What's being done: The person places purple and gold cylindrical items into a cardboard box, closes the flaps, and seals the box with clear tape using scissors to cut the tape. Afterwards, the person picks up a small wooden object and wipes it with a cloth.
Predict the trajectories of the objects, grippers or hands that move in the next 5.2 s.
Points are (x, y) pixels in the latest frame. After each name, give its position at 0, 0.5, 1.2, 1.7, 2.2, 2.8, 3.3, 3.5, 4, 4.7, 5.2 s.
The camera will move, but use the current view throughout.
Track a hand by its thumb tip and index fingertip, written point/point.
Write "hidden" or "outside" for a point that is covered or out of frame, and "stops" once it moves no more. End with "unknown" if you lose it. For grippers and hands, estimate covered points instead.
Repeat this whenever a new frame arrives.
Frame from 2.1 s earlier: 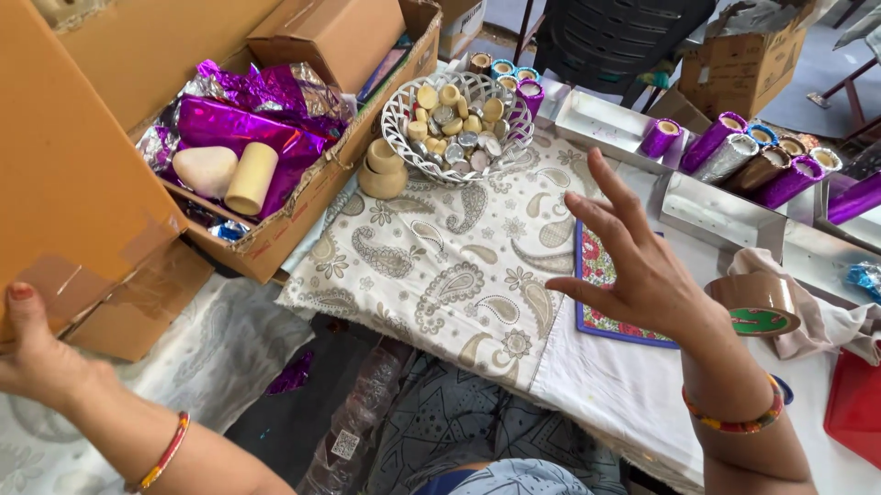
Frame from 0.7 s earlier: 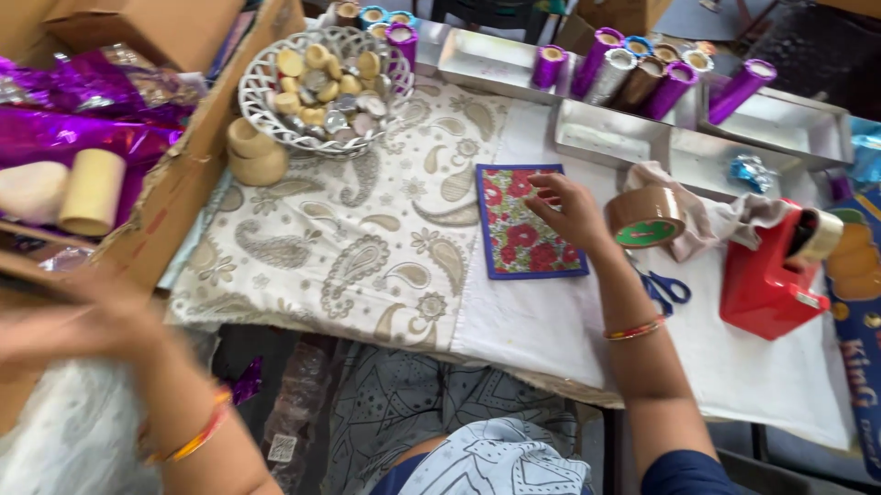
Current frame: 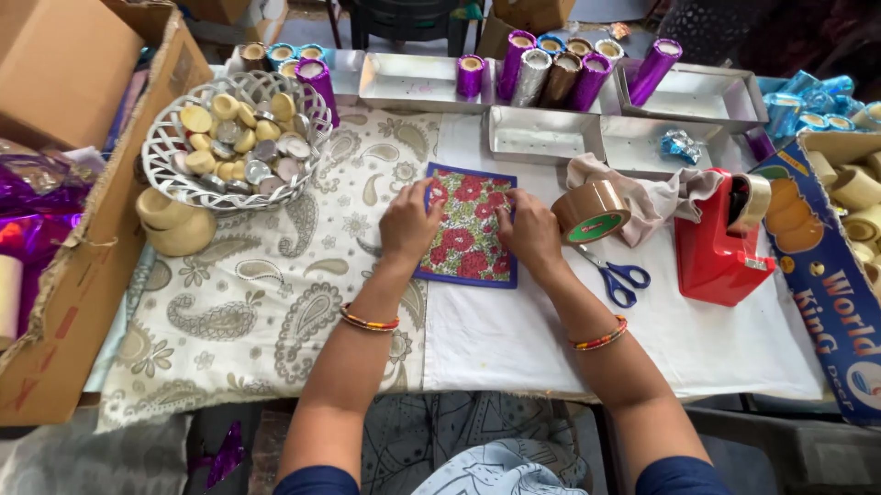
small wooden cup: hidden hidden hidden hidden (855, 157) (476, 213) (474, 206) (476, 204) (479, 202) (465, 177) (470, 177)
pale pink wiping cloth: (647, 195) (647, 195) (647, 195) (647, 195) (647, 195) (647, 195) (647, 195) (647, 195) (647, 195) (596, 155) (496, 158)
brown packing tape roll: (591, 212) (591, 212) (591, 212) (591, 212) (591, 212) (591, 212) (599, 206) (679, 198) (814, 326) (804, 339) (804, 339)
left hand: (442, 201)/(430, 179) (435, 208)/(429, 190) (449, 205)/(436, 188) (447, 203)/(432, 184) (452, 215)/(429, 192) (483, 231)/(474, 193) (479, 228)/(472, 186) (478, 228)/(473, 187) (485, 224)/(476, 184) (478, 184)/(453, 160) (480, 183)/(470, 149)
right hand: (500, 207)/(510, 193) (494, 214)/(498, 196) (874, 159)/outside (814, 189)/(876, 159) (817, 158)/(873, 137) (509, 200)/(521, 190) (562, 205)/(604, 152) (658, 179)/(713, 165) (771, 317)/(834, 341) (582, 153)/(595, 150) (497, 158)/(489, 143)

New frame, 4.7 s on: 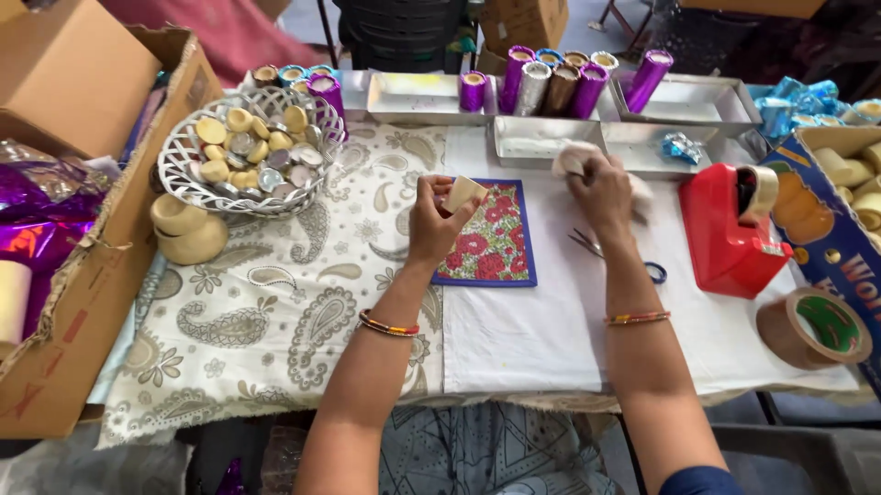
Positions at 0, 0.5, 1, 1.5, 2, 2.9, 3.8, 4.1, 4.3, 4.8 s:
small wooden cup: (465, 195) (470, 194) (462, 197) (452, 202) (453, 204) (479, 191) (460, 205) (460, 203) (479, 197) (486, 195)
pale pink wiping cloth: (589, 168) (494, 174) (480, 184) (467, 190) (470, 195) (492, 192) (467, 191) (467, 189) (487, 193) (495, 219)
left hand: (478, 201)/(452, 180) (480, 199)/(468, 168) (476, 203)/(460, 195) (455, 199)/(455, 204) (462, 198)/(463, 197) (469, 202)/(466, 200) (464, 200)/(467, 203) (466, 198)/(466, 196) (474, 197)/(470, 195) (475, 199)/(471, 202)
right hand: (575, 168)/(587, 165) (495, 175)/(486, 162) (490, 187)/(485, 176) (471, 196)/(476, 176) (474, 202)/(477, 177) (499, 180)/(492, 168) (468, 210)/(477, 191) (473, 201)/(480, 183) (496, 179)/(487, 175) (511, 172)/(492, 168)

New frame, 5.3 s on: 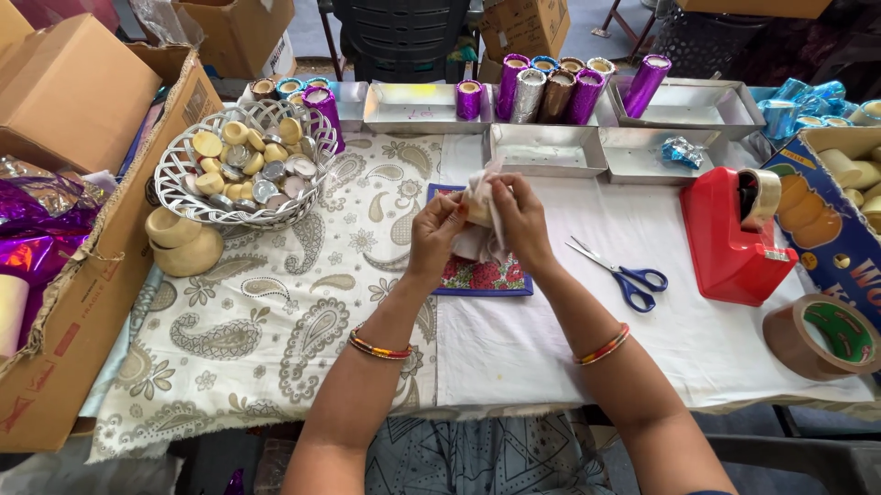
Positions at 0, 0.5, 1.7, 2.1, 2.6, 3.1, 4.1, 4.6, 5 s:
small wooden cup: (475, 208) (476, 197) (482, 212) (465, 201) (456, 187) (488, 200) (487, 219) (501, 231) (466, 198)
pale pink wiping cloth: (486, 216) (494, 214) (491, 198) (477, 182) (475, 196) (502, 180) (501, 237) (518, 246) (490, 208)
left hand: (461, 204)/(463, 212) (477, 211)/(463, 205) (483, 228)/(460, 180) (476, 213)/(451, 158) (477, 208)/(447, 161) (487, 211)/(469, 184) (490, 230)/(494, 215) (501, 241)/(503, 214) (477, 212)/(458, 195)
right hand: (496, 187)/(488, 189) (509, 178)/(487, 183) (497, 185)/(479, 188) (479, 193)/(478, 173) (480, 196)/(473, 182) (527, 175)/(490, 173) (502, 183)/(486, 190) (507, 192)/(491, 202) (489, 193)/(489, 174)

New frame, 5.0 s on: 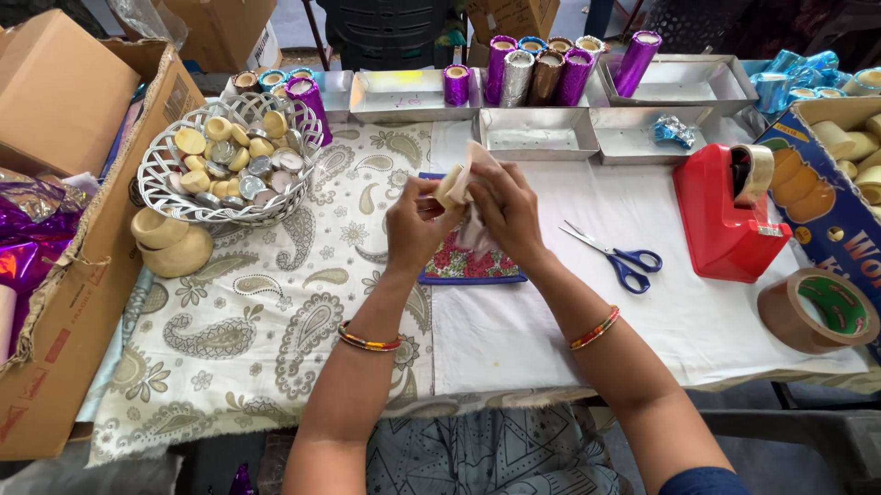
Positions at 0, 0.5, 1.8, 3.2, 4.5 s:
small wooden cup: (453, 190) (467, 198) (443, 216) (472, 201) (481, 208)
pale pink wiping cloth: (476, 199) (495, 174) (442, 199) (487, 200) (494, 216)
left hand: (464, 204)/(444, 188) (474, 216)/(454, 182) (444, 199)/(449, 186) (472, 223)/(456, 198) (483, 224)/(470, 189)
right hand: (475, 184)/(474, 164) (498, 165)/(508, 141) (450, 214)/(457, 179) (495, 169)/(479, 166) (497, 171)/(487, 169)

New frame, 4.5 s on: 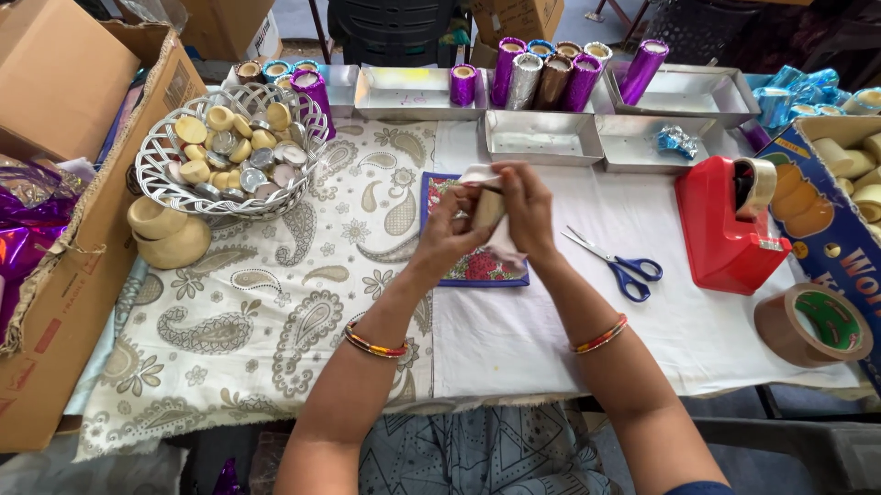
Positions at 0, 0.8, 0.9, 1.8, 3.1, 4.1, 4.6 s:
small wooden cup: (487, 209) (469, 202) (473, 199) (464, 218) (497, 239) (464, 231) (494, 235)
pale pink wiping cloth: (500, 217) (497, 222) (496, 205) (478, 239) (492, 195) (458, 219) (491, 200)
left hand: (489, 225)/(477, 189) (480, 210)/(461, 174) (484, 215)/(462, 172) (475, 223)/(466, 195) (514, 261)/(500, 217) (495, 251)/(472, 211) (504, 254)/(488, 216)
right hand: (505, 172)/(493, 169) (496, 176)/(474, 161) (501, 171)/(498, 158) (459, 206)/(470, 202) (508, 169)/(517, 174) (473, 201)/(480, 198) (505, 171)/(510, 173)

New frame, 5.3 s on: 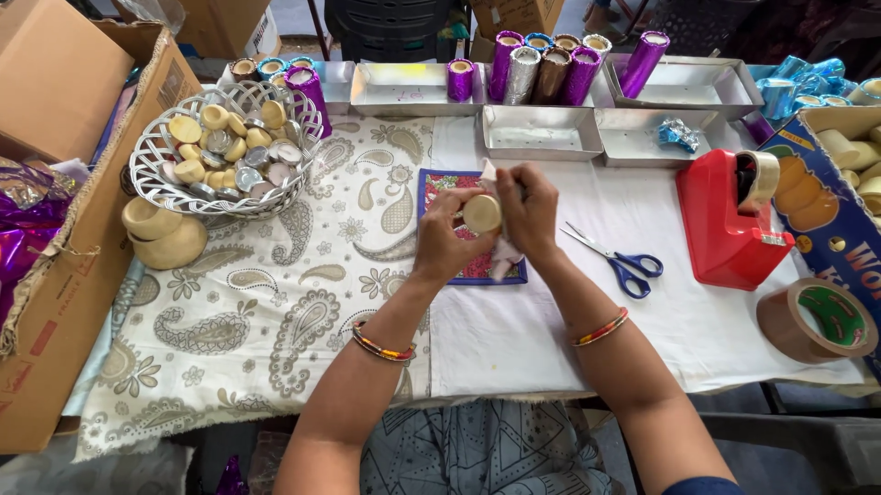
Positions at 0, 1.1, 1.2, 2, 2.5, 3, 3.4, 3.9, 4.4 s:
small wooden cup: (480, 214) (472, 227) (474, 223) (478, 204) (480, 210) (472, 195) (463, 192) (474, 207) (455, 204)
pale pink wiping cloth: (501, 231) (474, 189) (477, 183) (509, 199) (502, 228) (513, 207) (482, 233) (502, 235) (479, 243)
left hand: (496, 231)/(482, 190) (492, 241)/(471, 201) (492, 239)/(469, 196) (492, 223)/(451, 161) (483, 227)/(480, 184) (486, 216)/(461, 173) (476, 209)/(454, 192) (485, 226)/(468, 215) (475, 212)/(446, 191)
right hand: (500, 171)/(507, 181) (476, 190)/(485, 194) (482, 183)/(488, 187) (534, 151)/(531, 164) (499, 165)/(506, 171) (525, 152)/(528, 162) (485, 178)/(489, 180) (496, 169)/(500, 179) (482, 185)/(487, 186)

